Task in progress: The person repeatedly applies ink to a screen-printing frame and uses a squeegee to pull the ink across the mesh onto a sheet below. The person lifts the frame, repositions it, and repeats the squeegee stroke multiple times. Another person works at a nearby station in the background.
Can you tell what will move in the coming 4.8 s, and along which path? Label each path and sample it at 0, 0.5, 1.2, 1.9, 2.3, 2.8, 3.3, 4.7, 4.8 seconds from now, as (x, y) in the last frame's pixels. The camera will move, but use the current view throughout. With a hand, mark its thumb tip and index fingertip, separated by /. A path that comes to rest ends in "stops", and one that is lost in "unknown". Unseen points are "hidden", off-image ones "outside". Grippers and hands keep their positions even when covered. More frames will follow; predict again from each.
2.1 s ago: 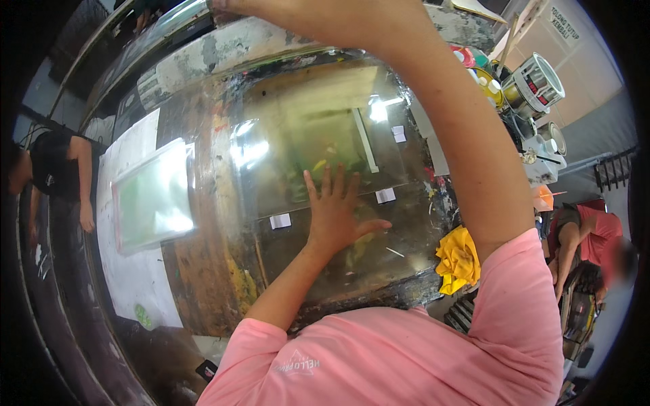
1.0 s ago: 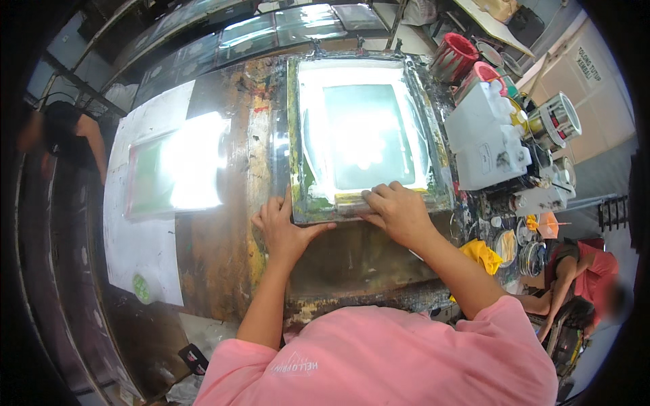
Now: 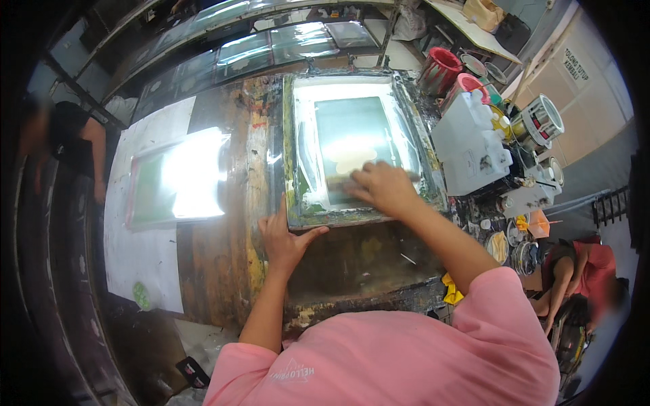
screen-printing frame: (359, 147) (373, 121) (346, 50) (346, 65) (355, 53) (370, 65) (352, 61) (353, 151) (354, 152)
wooden squeegee: (368, 184) (370, 112) (364, 21) (369, 36) (367, 29) (353, 30) hidden (364, 161) (355, 128)
clear plastic sheet: hidden (354, 185) (290, 161) (81, 235) (81, 235) (81, 235) hidden hidden hidden
clear plastic sheet: hidden hidden hidden (176, 181) (218, 170) (339, 162) (348, 169) hidden hidden
left hand: (326, 232)/(282, 193) (317, 182)/(258, 144) (231, 194)/(216, 178) (217, 203)/(207, 191) (276, 193)/(262, 178) (395, 219)/(369, 167) (407, 226)/(383, 173) (325, 241)/(289, 207) (325, 242)/(288, 206)
right hand: (348, 192)/(359, 180) (354, 114)/(377, 104) (350, 18)/(377, 20) (355, 37)/(388, 42) (346, 32)/(375, 33) (338, 26)/(374, 34) (343, 13)/(379, 19) (348, 174)/(350, 158) (338, 138)/(342, 126)

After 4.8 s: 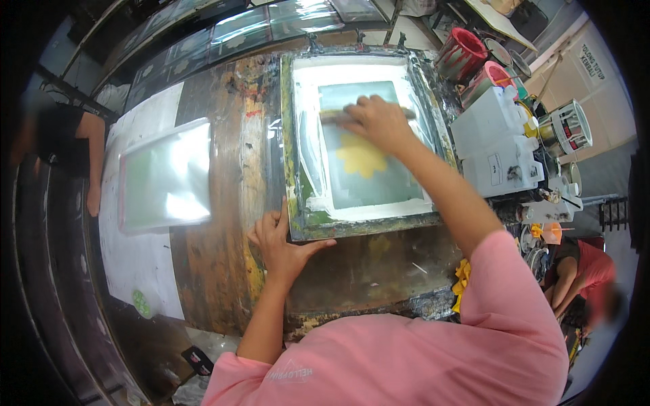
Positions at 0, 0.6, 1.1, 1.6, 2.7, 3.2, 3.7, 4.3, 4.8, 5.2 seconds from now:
screen-printing frame: (364, 144) (370, 140) (403, 129) (391, 33) (363, 38) (387, 53) (384, 40) (373, 41) (374, 148) (367, 144)
wooden squeegee: (366, 116) (374, 154) (409, 118) outside outside (393, 12) outside (372, 95) (386, 153) (375, 206)
clear plastic sheet: hidden hidden (374, 209) (364, 156) (112, 243) (112, 243) hidden hidden hidden hidden
clear plastic sheet: hidden hidden hidden hidden (164, 184) (290, 169) (358, 162) (361, 166) (377, 247) (377, 247)
left hand: (330, 245)/(289, 205) (328, 236)/(279, 195) (306, 188)/(247, 140) (341, 204)/(293, 170) (201, 204)/(192, 189) (349, 220)/(317, 169) (421, 238)/(405, 172) (424, 236)/(406, 177) (330, 209)/(285, 164) (333, 239)/(289, 199)
right hand: (345, 127)/(350, 113) (350, 167)/(359, 151) (375, 128)/(405, 113) outside outside/(415, 7) (354, 7)/outside outside/(404, 3) outside/(409, 3) (364, 168)/(382, 131) (360, 222)/(366, 202)

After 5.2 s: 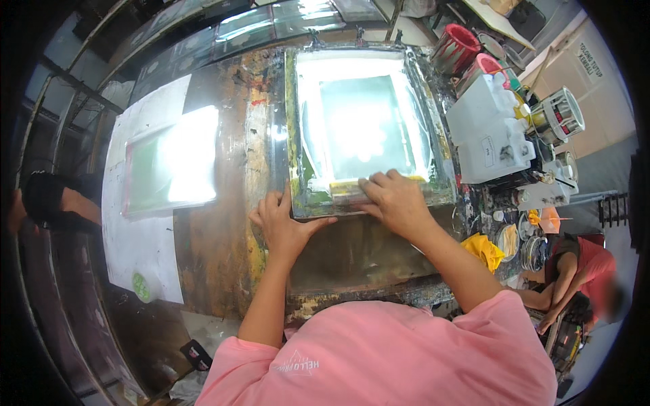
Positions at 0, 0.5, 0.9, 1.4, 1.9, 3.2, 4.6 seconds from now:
screen-printing frame: (366, 130) (366, 132) (371, 129) (392, 105) (377, 24) (353, 37) (376, 37)
wooden squeegee: (374, 189) (351, 67) (376, 149) (396, 98) hidden (388, 9) hidden
clear plastic sheet: (373, 205) (373, 205) (373, 205) (373, 205) (372, 138) (105, 236) hidden
clear plastic sheet: hidden hidden hidden hidden hidden (167, 167) (356, 150)
left hand: (333, 222)/(291, 183) (332, 227)/(284, 181) (328, 219)/(281, 179) (317, 162)/(254, 125) (325, 176)/(288, 148) (191, 178)/(190, 170) (424, 219)/(403, 163)
right hand: (359, 204)/(365, 185) (332, 71)/(345, 64) (353, 160)/(367, 148) (369, 102)/(394, 89) outside (359, 5)/(407, 11) outside

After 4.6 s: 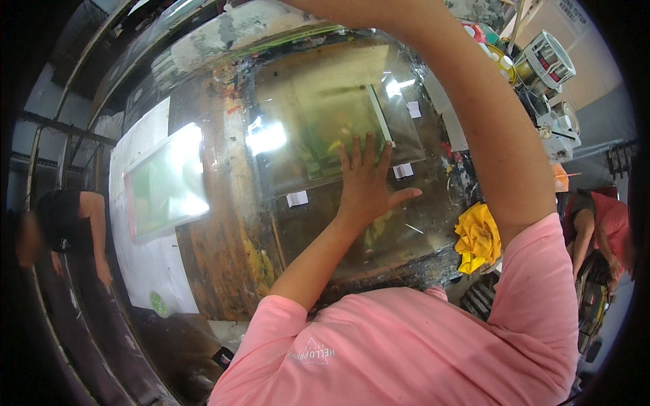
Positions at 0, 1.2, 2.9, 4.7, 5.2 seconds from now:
screen-printing frame: (305, 22) (342, 114) (310, 36) (293, 64) (289, 62)
wooden squeegee: hidden (356, 144) (333, 5) (328, 34) (329, 34)
left hand: (418, 195)/(387, 141) (325, 216)/(281, 187) (323, 192)/(278, 170) unknown
right hand: outside (341, 163)/(341, 142) (287, 19)/(330, 8) (297, 46)/(342, 31) (308, 53)/(345, 31)

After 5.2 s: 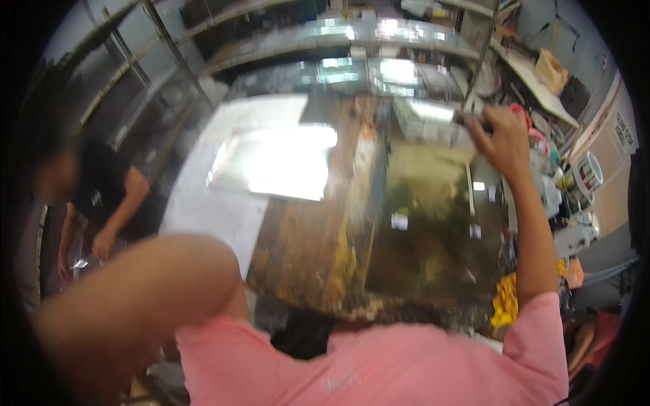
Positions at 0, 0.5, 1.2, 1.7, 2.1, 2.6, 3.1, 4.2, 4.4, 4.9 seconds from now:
screen-printing frame: (452, 124) (455, 123) (456, 110) (463, 101) (474, 110) (475, 103) (468, 102) (450, 173) (447, 176) (444, 177)
wooden squeegee: (479, 120) (481, 116) (482, 100) (479, 89) (474, 91) (465, 72) hidden (456, 209) (447, 226) (443, 142)
clear plastic sheet: hidden hidden (276, 159) (413, 177) (437, 181) (440, 186) (441, 187) hidden hidden hidden
right hand: (468, 124)/(485, 122) (469, 118)/(488, 118) (470, 96)/(489, 101) (465, 92)/(486, 100) (461, 85)/(480, 94) (463, 67)/(479, 85) (461, 69)/(483, 86) (443, 214)/(448, 206) (436, 234)/(440, 221) (431, 143)/(435, 139)

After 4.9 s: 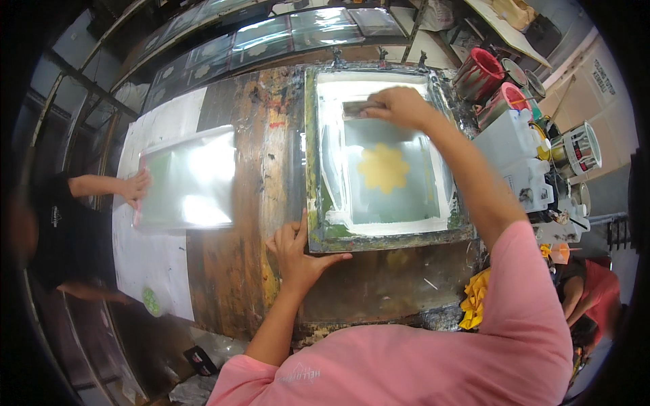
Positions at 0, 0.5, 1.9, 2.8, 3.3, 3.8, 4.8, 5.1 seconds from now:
screen-printing frame: (386, 159) (389, 156) (426, 97) (423, 99) (419, 103) (425, 87) (428, 70) (422, 67)
wooden squeegee: (381, 109) (398, 167) (455, 69) (461, 75) (432, 73) (438, 55) (418, 20) (427, 26)
clear plastic sheet: hidden hidden (355, 163) (135, 238) (135, 238) (135, 238) hidden hidden
clear plastic sheet: hidden hidden hidden (189, 179) (188, 178) (326, 176) (376, 178) (378, 177)
left hand: (348, 258)/(305, 210) (346, 249)/(304, 208) (287, 182)/(265, 159) (246, 211)/(235, 191) (212, 192)/(209, 182) (374, 209)/(350, 180) (435, 253)/(425, 192) (420, 222)/(401, 171)
right hand: (363, 115)/(371, 104) (375, 181)/(383, 164) (395, 62)/(437, 65) (400, 69)/(442, 71) (390, 70)/(429, 68) (394, 62)/(437, 54) (391, 8)/(435, 36) (394, 16)/(434, 28)

